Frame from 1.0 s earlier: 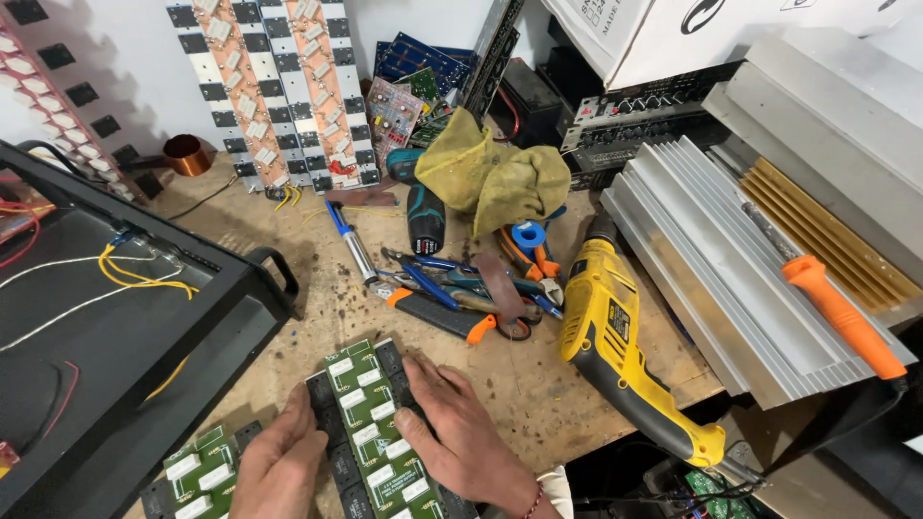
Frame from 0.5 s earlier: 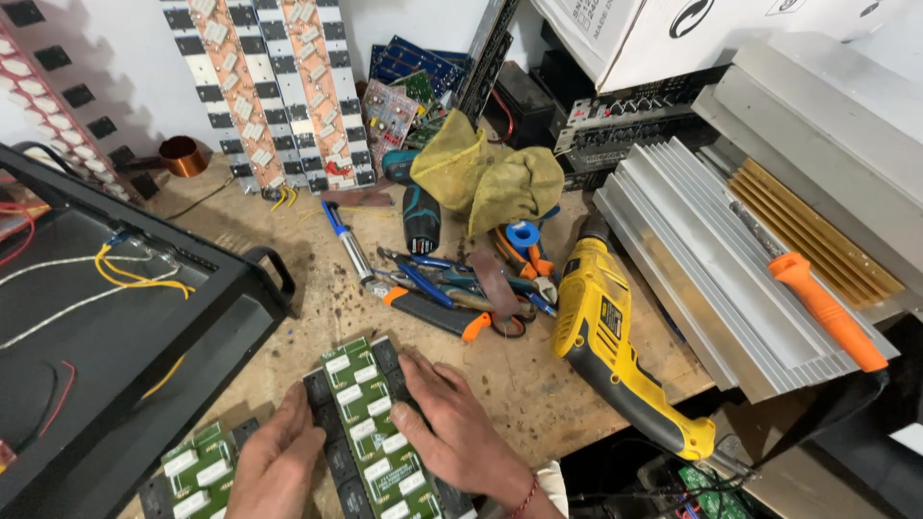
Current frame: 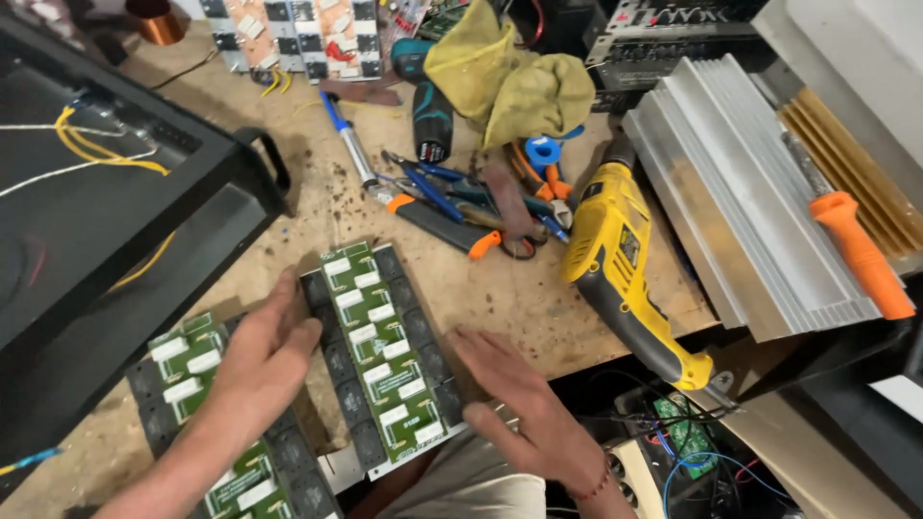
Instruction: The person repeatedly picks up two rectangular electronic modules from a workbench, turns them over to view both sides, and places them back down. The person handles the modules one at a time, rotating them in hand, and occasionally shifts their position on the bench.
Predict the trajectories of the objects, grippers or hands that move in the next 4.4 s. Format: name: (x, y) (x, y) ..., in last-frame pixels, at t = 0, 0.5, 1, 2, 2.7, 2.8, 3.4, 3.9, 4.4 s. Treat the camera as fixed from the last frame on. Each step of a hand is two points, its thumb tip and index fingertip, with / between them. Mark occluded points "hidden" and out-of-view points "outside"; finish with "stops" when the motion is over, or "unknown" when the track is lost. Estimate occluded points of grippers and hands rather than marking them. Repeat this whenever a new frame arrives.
left hand: (314, 328)/(286, 270) (326, 415)/(330, 283) (352, 451)/(384, 302) (367, 441)/(379, 306) (362, 454)/(380, 302) (367, 458)/(380, 303) (370, 433)/(382, 302) (366, 450)/(379, 303) (364, 433)/(381, 302)
right hand: (468, 406)/(452, 341) (459, 426)/(445, 369) (445, 445)/(450, 366) (458, 426)/(455, 367) (460, 421)/(453, 373) (459, 422)/(453, 375) (462, 422)/(458, 368) stops

